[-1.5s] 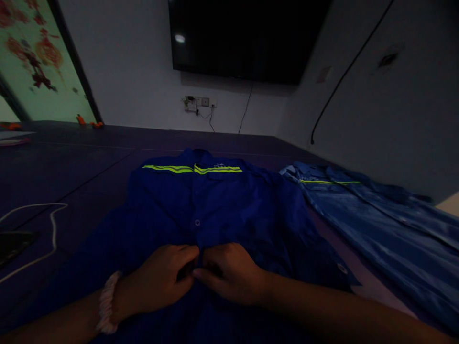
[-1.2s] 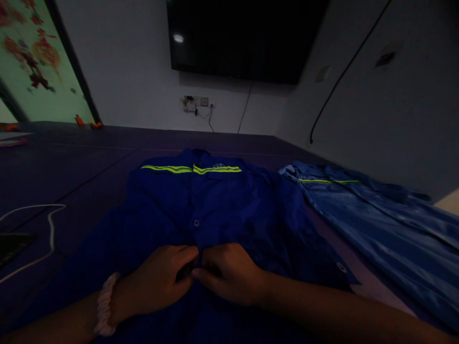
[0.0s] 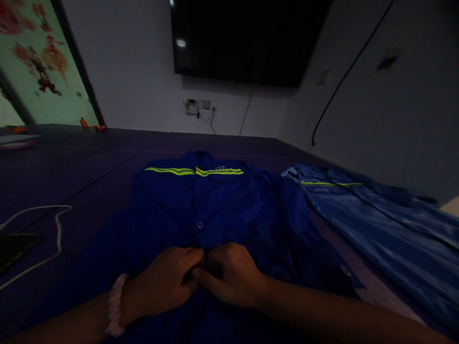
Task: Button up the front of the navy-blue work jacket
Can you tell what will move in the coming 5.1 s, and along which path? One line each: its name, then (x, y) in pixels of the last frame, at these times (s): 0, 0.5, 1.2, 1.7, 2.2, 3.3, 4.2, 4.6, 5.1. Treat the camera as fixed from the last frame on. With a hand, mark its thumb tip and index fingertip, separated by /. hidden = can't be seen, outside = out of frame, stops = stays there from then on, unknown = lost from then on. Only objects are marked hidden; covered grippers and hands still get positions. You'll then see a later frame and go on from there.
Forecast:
right hand: (195, 274)/(213, 281) (211, 273)/(214, 279) (210, 280)/(216, 281) stops

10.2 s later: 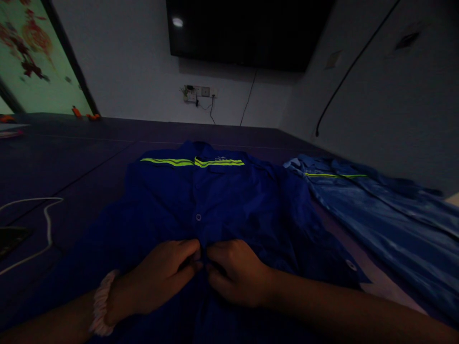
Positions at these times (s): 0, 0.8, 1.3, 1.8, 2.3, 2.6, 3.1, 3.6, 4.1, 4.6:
left hand: (197, 264)/(193, 274) (194, 273)/(194, 274) stops

